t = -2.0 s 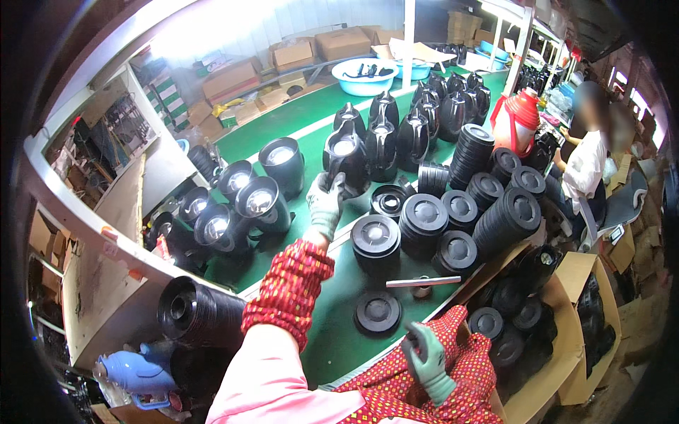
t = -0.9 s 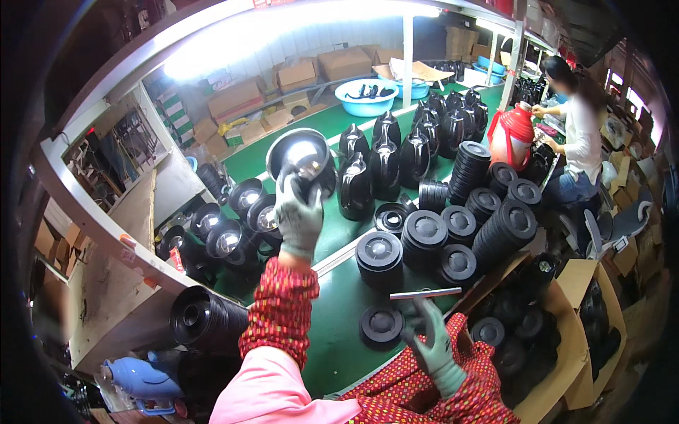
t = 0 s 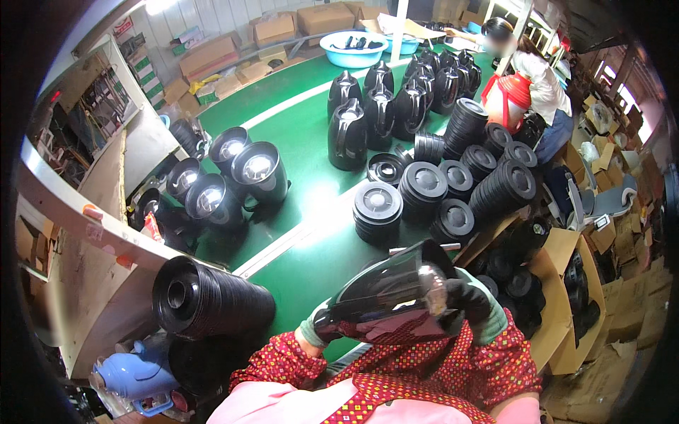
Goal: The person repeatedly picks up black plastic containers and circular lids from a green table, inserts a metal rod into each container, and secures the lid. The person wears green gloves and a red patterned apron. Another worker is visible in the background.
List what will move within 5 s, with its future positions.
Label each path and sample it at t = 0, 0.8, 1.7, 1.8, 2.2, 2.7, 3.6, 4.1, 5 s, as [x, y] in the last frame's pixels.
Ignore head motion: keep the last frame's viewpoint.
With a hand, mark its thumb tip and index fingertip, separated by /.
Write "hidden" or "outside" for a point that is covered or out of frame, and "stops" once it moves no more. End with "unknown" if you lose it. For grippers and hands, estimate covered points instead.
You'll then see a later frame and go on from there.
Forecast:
black plastic thermos jug: [387, 297] [354, 286] [447, 331] [455, 337] [445, 346] [465, 355] [455, 369] [483, 356] [510, 339]
round black plastic lid: [378, 201] [403, 220] [507, 335] [516, 343] [515, 365] [519, 372] [509, 390] [530, 366] [499, 335]
metal T-handle socket wrench: [424, 249] [424, 249] [424, 249] [424, 249] [424, 249] [424, 249] [424, 249] [424, 249] [461, 272]
left hand: [373, 313]/[391, 291] [351, 288]/[366, 268] [404, 306]/[407, 286] [409, 314]/[412, 291] [415, 348]/[425, 327] [426, 321]/[436, 304] [430, 363]/[444, 347] [444, 344]/[451, 320] [439, 285]/[467, 262]
right hand: [440, 284]/[422, 278] [387, 250]/[398, 194] [529, 316]/[501, 288] [534, 332]/[509, 297] [482, 383]/[515, 335] [509, 381]/[522, 326] [459, 423]/[505, 363] [533, 353]/[530, 332] [509, 300]/[517, 273]

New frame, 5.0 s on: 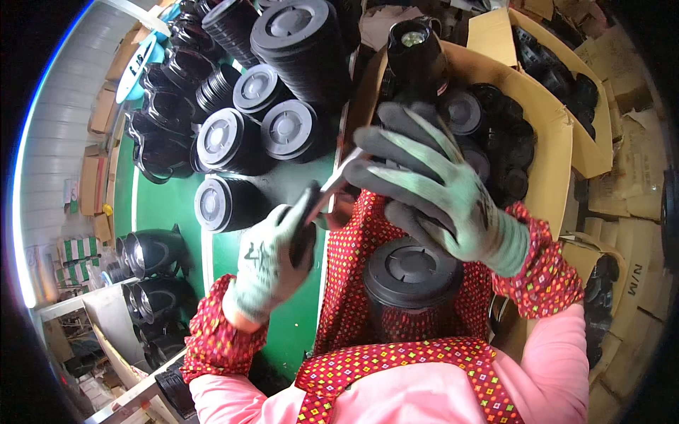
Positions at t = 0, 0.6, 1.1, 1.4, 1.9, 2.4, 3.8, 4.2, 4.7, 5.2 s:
metal T-handle socket wrench: [331, 189] [427, 222] [426, 238] [427, 235] [412, 236] [415, 225] [423, 224] [416, 238] [413, 233] [378, 215]
left hand: [306, 235]/[312, 185] [501, 260]/[508, 197] [497, 291]/[515, 234] [419, 373]/[422, 337] [409, 284]/[396, 213] [392, 216]/[406, 193] [387, 282]/[412, 251] [493, 286]/[498, 247] [486, 344]/[480, 321] [433, 267]/[461, 222]
right hand: [390, 207]/[358, 168] [412, 225]/[396, 245] [415, 259]/[411, 277] [423, 266]/[413, 229] [410, 266]/[422, 225] [432, 261]/[433, 202] [360, 227]/[332, 241] [391, 247]/[368, 250] [395, 245]/[384, 214] [433, 201]/[411, 167]

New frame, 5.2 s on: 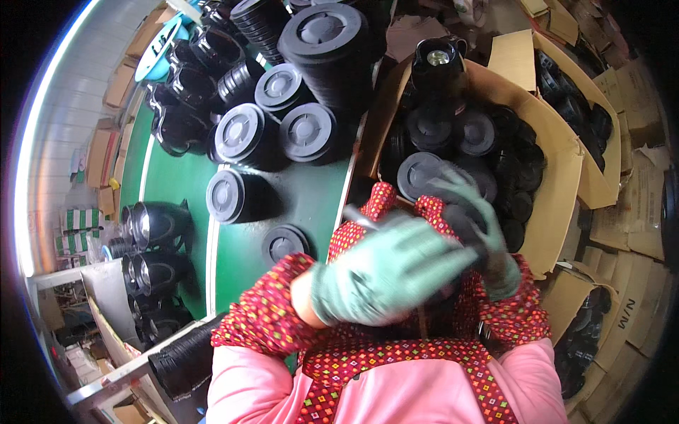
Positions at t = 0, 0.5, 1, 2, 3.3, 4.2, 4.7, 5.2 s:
black plastic thermos jug: [422, 313] [410, 321] [341, 274] [164, 129] stops
black plastic thermos jug: [159, 225] [159, 225] [159, 225] [159, 225] [281, 300] [251, 284] [262, 311] [316, 293]
round black plastic lid: [225, 195] [225, 195] [225, 195] [225, 195] [225, 195] [214, 207] [264, 320] [376, 299]
metal T-handle socket wrench: [387, 235] [306, 187] stops
left hand: [431, 287]/[463, 249] [336, 207]/[335, 173] [319, 335]/[315, 311] [171, 136]/[151, 153] [242, 304]/[263, 273] [272, 284]/[291, 254] [278, 295]/[296, 262] [276, 306]/[275, 283]
right hand: [440, 224]/[423, 188] [439, 319]/[442, 266] [427, 209]/[378, 189] [337, 283]/[318, 266] [323, 275]/[313, 243] [224, 225]/[205, 180] [289, 353]/[249, 279] [376, 349]/[353, 245]

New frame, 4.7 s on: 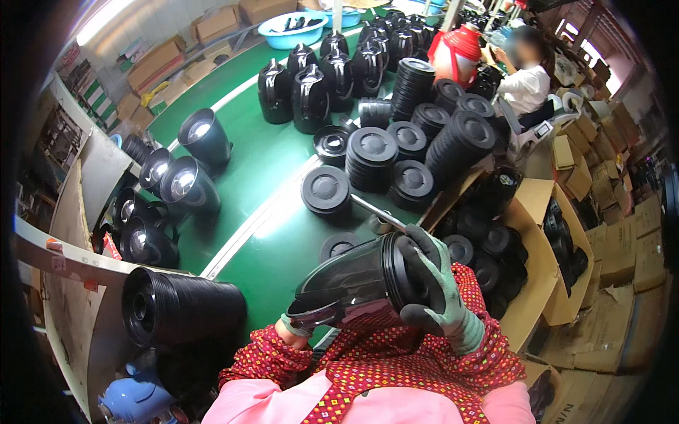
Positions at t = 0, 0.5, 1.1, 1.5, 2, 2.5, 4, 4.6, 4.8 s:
black plastic thermos jug: [350, 286] [373, 298] [422, 324] [429, 320] [438, 308] [440, 302] hidden [466, 315] [466, 315]
round black plastic lid: [405, 278] [439, 305] [473, 328] [478, 330] [499, 325] [466, 284] hidden [479, 288] [479, 288]
metal T-handle socket wrench: [380, 214] [380, 214] [380, 214] [380, 214] [380, 214] [380, 214] [482, 274] [477, 286] [479, 287]
left hand: [344, 285]/[362, 266] [352, 290]/[350, 272] [397, 303]/[403, 282] [402, 309]/[414, 289] [397, 302]/[415, 279] [413, 319]/[431, 295] [500, 332]/[513, 315] [503, 346]/[508, 332] [490, 295]/[480, 308]
right hand: [393, 321]/[400, 244] [483, 309]/[471, 250] [488, 292]/[456, 272] [482, 298]/[457, 281] [495, 326]/[498, 288] [480, 280]/[466, 268] [467, 271]/[456, 269] [461, 282]/[453, 279] [461, 315]/[470, 291]

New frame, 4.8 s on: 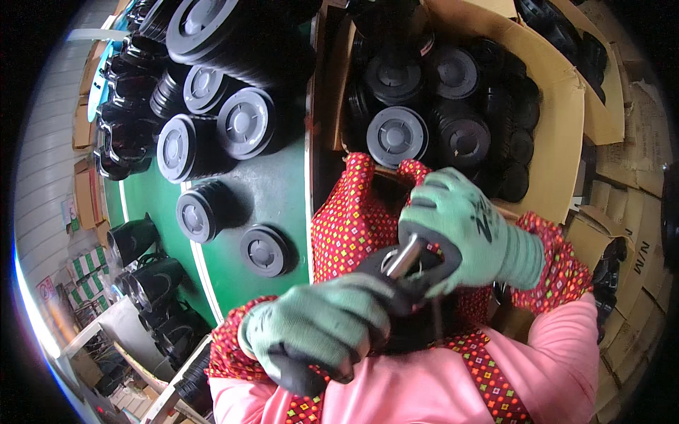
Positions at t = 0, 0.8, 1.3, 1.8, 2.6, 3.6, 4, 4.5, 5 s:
black plastic thermos jug: [408, 313] [408, 313] [408, 313] [408, 313] [408, 313] [408, 313] [395, 321] [417, 261] [183, 274]
round black plastic lid: [401, 276] [401, 276] [401, 276] [401, 276] [401, 276] [401, 276] [399, 267] [502, 190] hidden
metal T-handle socket wrench: [405, 258] [386, 255] [375, 253] [386, 257] hidden [376, 270] [248, 200] [259, 177] [259, 177]
left hand: [311, 401]/[362, 363] [425, 302]/[413, 187] [345, 258]/[348, 239] [362, 232]/[367, 198] [465, 294]/[494, 239] [398, 393]/[389, 370] [306, 208]/[294, 194] [328, 280]/[304, 232] [202, 328]/[195, 305]
right hand: [411, 288]/[417, 235] [393, 274]/[375, 224] [379, 287]/[380, 228] [411, 291]/[405, 237] [324, 239]/[306, 243] [380, 251]/[374, 229] [427, 349]/[409, 255] [484, 254]/[489, 177] [224, 214]/[224, 195]

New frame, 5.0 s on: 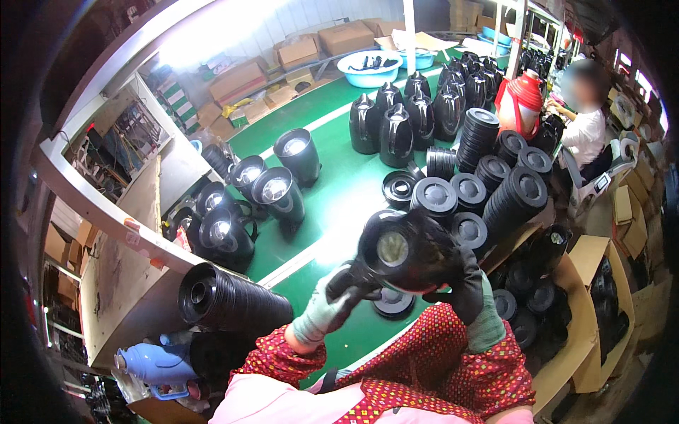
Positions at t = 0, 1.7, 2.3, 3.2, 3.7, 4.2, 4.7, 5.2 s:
black plastic thermos jug: [408, 252] [363, 151] stops
black plastic thermos jug: [298, 157] [400, 268] [423, 329] [373, 309] [406, 342] [424, 344] [447, 353] [447, 365]
round black plastic lid: [385, 228] [385, 228] [385, 228] [412, 260] [454, 352] [493, 375] [506, 376] [489, 381]
left hand: [361, 286]/[366, 270] [368, 295]/[375, 279] [397, 323]/[389, 269] [383, 311]/[392, 290] [402, 340]/[423, 326] [419, 317]/[429, 295] [433, 310]/[438, 284] [449, 349]/[476, 324]
right hand: [460, 259]/[445, 249] [435, 270]/[430, 243] [483, 322]/[472, 318] [405, 286]/[420, 233] [427, 390]/[461, 320] [501, 378]/[510, 329] [513, 371]/[513, 332] [495, 349]/[474, 336]

